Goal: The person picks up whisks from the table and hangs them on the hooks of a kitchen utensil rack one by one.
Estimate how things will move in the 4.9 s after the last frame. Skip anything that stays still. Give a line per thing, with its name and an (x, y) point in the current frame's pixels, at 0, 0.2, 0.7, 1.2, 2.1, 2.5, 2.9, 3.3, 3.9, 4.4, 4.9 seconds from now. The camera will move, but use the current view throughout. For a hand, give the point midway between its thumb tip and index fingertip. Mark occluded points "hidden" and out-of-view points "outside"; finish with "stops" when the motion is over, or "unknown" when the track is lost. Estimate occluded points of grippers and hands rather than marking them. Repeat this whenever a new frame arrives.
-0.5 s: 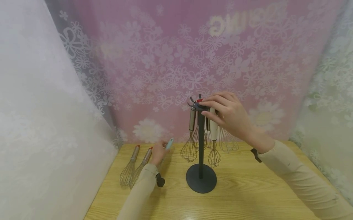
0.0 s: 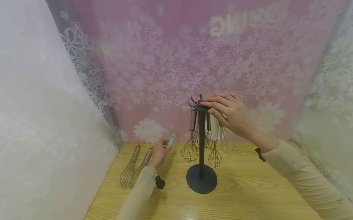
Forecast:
whisk with mint-green handle: (168, 150) (168, 149) (169, 148) (170, 147) (173, 147) (176, 146) (179, 144) (180, 142) (182, 136) (179, 133) (181, 133)
left hand: (175, 144) (175, 143) (176, 140) (178, 138) (179, 132) (181, 130) (184, 127) (186, 124) (188, 117) (187, 114) (190, 114)

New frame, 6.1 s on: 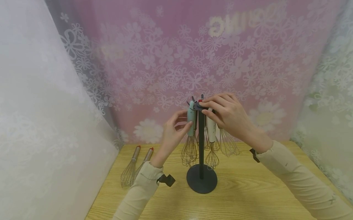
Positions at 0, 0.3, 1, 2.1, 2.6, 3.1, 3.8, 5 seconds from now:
steel whisk with wide red cap: (146, 160) (146, 160) (146, 160) hidden hidden hidden hidden (149, 153)
left hand: (194, 117) (193, 117) (189, 115) (171, 122) (167, 129) (162, 134) (157, 141) (153, 152)

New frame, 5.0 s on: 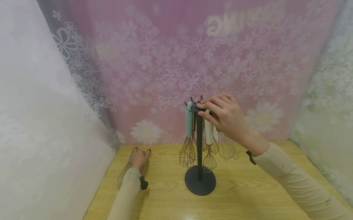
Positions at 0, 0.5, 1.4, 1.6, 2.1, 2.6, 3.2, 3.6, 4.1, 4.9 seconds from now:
steel whisk with wide red cap: (147, 155) (147, 155) (150, 157) (151, 157) (154, 159) (156, 160) (158, 161) stops
left hand: (151, 154) (153, 153) (156, 153) (157, 154) (160, 154) (163, 155) (164, 158) (166, 159) (169, 155) (169, 151)

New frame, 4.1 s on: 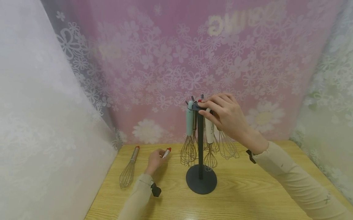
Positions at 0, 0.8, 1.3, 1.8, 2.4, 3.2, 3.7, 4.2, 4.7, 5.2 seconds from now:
steel whisk with wide red cap: (162, 159) (161, 160) (161, 161) (162, 161) (165, 158) (167, 155) (169, 153) (171, 152) (173, 151) (175, 149)
left hand: (170, 154) (171, 150) (170, 148) (171, 146) (172, 143) (174, 139) (175, 138) (177, 136) (179, 134) (180, 133)

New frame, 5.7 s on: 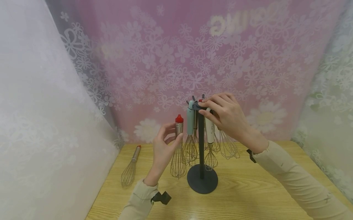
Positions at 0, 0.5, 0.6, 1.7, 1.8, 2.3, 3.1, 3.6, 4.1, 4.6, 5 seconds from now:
steel whisk with wide red cap: (179, 145) (181, 142) (182, 140) (179, 139) (179, 138) (184, 140) (187, 140) (191, 139) (191, 140) (190, 135) (190, 135)
left hand: (184, 129) (187, 124) (188, 122) (189, 120) (189, 120) (193, 123) (196, 123) (195, 123) (194, 122) (177, 120) (169, 121)

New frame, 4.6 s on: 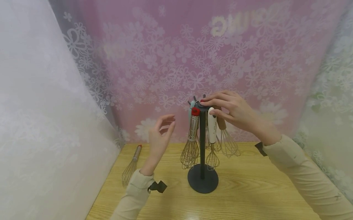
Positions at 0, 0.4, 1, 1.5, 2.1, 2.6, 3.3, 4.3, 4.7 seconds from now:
steel whisk with small red tip: (133, 164) (133, 164) (133, 164) (133, 164) (133, 164) (133, 164) (133, 164) (140, 152) (143, 154)
left hand: (179, 119) (171, 120) (163, 120) (154, 123) (146, 130) (144, 136) (143, 145) (145, 150) (150, 151)

